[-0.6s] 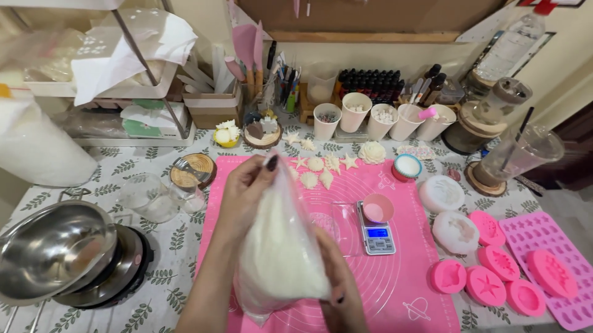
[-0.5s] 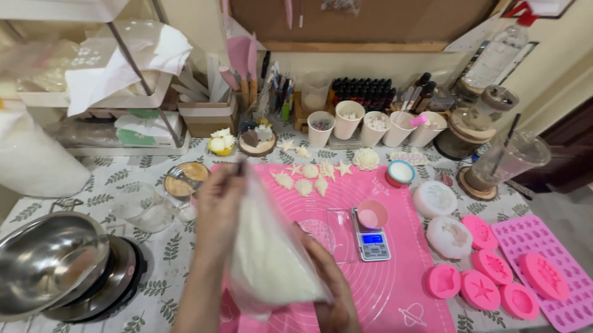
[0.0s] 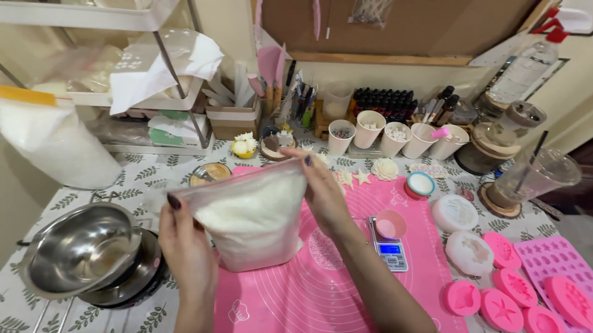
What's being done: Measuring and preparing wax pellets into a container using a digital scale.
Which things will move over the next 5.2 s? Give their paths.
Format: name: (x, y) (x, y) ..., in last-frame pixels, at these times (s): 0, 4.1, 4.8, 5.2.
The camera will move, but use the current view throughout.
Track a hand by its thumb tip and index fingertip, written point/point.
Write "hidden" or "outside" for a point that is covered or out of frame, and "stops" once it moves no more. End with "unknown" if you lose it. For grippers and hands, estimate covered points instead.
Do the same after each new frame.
small zip bag of cream wax pellets: (250, 217) (276, 231) stops
large full bag of cream wax: hidden (324, 210) outside outside
left hand: (177, 200)/(188, 191) (254, 244)/(235, 215) outside/(22, 142) outside/(9, 87)
right hand: (309, 159)/(288, 151) (360, 225)/(346, 221) (70, 103)/(56, 115) (29, 76)/(37, 66)

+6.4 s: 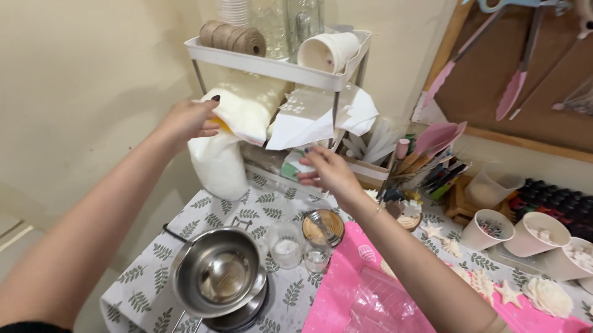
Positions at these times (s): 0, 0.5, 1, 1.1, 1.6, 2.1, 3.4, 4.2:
zip bag of white wax granules: (219, 165) (219, 165) (219, 165) (219, 165) (219, 165) (218, 162) hidden outside
strip of yellow tape: (219, 124) (219, 124) (219, 124) (219, 124) (219, 124) (207, 125) hidden outside
left hand: (216, 101)/(218, 112) (186, 309)/(144, 269) outside outside (220, 186)/(201, 162) (215, 150)/(208, 144) unknown
right hand: (311, 153)/(309, 149) (302, 172)/(300, 166) (265, 176)/(260, 171) (250, 169)/(245, 154) (249, 129)/(245, 126) (248, 129)/(246, 128) outside outside

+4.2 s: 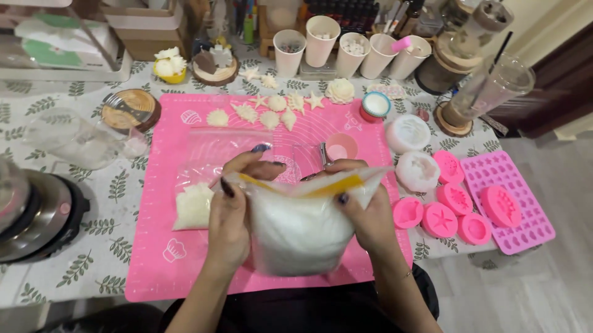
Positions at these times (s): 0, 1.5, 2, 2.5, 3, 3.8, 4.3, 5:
zip bag of white wax granules: (298, 225) (296, 222) (296, 226) (298, 241) (297, 245) (313, 231) (313, 234) (307, 239)
strip of yellow tape: (320, 188) (340, 150) (313, 162) (347, 168) (360, 165) (295, 166) (305, 163) (297, 168)
left hand: (236, 182)/(258, 163) (241, 164)/(269, 150) (238, 170)/(266, 149) (251, 175)/(271, 151) (264, 177)/(274, 148) (253, 159)/(281, 147) (251, 154)/(278, 143) (277, 173)/(284, 157)
right hand: (343, 197)/(334, 164) (272, 182)/(272, 162) (294, 173)/(287, 157) (288, 193)/(289, 183) (306, 196)/(302, 180) (311, 158)/(322, 157) (306, 174)/(315, 159) (316, 161)/(325, 152)

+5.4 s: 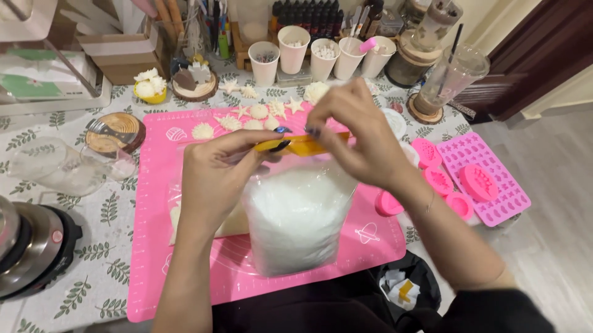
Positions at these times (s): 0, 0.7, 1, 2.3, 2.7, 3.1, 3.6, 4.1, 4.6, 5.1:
strip of yellow tape: (301, 144) (277, 142) (292, 139) (293, 148) (295, 138) (292, 135) (293, 136) (313, 149) (317, 146) (320, 148)
left hand: (267, 145)/(277, 131) (271, 155)/(278, 136) (269, 144)/(275, 138) (267, 148)/(270, 139) (264, 138)/(264, 136) (262, 131)/(263, 126) (245, 127)/(257, 138) (326, 139)/(318, 119) (335, 130)/(324, 106) (329, 127)/(325, 128)
right hand: (310, 138)/(309, 132) (304, 144)/(302, 131) (300, 149)/(310, 135) (352, 129)/(348, 124) (352, 144)/(344, 125) (341, 124)/(333, 124) (344, 114)/(330, 123) (359, 112)/(340, 126) (355, 149)/(347, 145) (353, 153)/(354, 147)

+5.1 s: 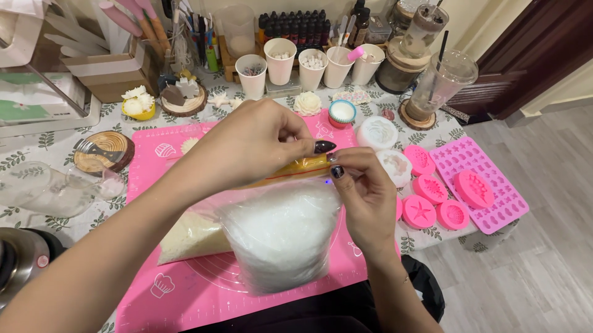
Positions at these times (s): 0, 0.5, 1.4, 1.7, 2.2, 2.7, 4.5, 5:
zip bag of white wax granules: (278, 231) (273, 232) (272, 230) (267, 227) (232, 213) (227, 228) hidden hidden
strip of yellow tape: (298, 168) (276, 167) (63, 163) (88, 318) (40, 326) (26, 308) (469, 276) (398, 291)
left hand: (306, 148)/(304, 147) (295, 143)/(287, 143) (41, 107)/(123, 116) (135, 235)/(178, 220) (43, 261)/(164, 181) (5, 217)/(169, 186) unknown
right hand: (335, 172)/(336, 165) (329, 190)/(330, 185) (338, 184)/(338, 179) (317, 153)/(319, 146) (244, 121)/(242, 113) (262, 140)/(247, 146) (488, 283)/(482, 278) (397, 304)/(396, 302)

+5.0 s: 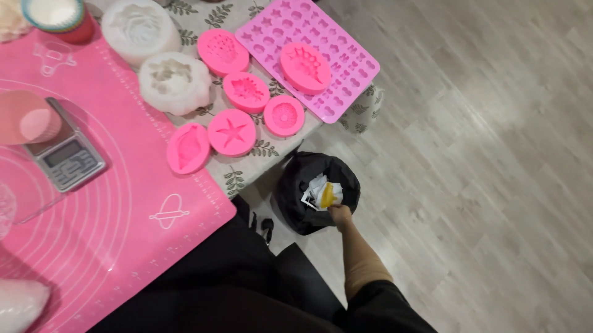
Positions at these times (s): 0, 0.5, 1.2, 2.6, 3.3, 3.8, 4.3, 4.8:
strip of yellow tape: (327, 195) (328, 217) hidden hidden hidden hidden hidden hidden
right hand: (328, 208)/(328, 205) (343, 195)/(345, 195) (55, 223)/(23, 201) outside outside outside unknown

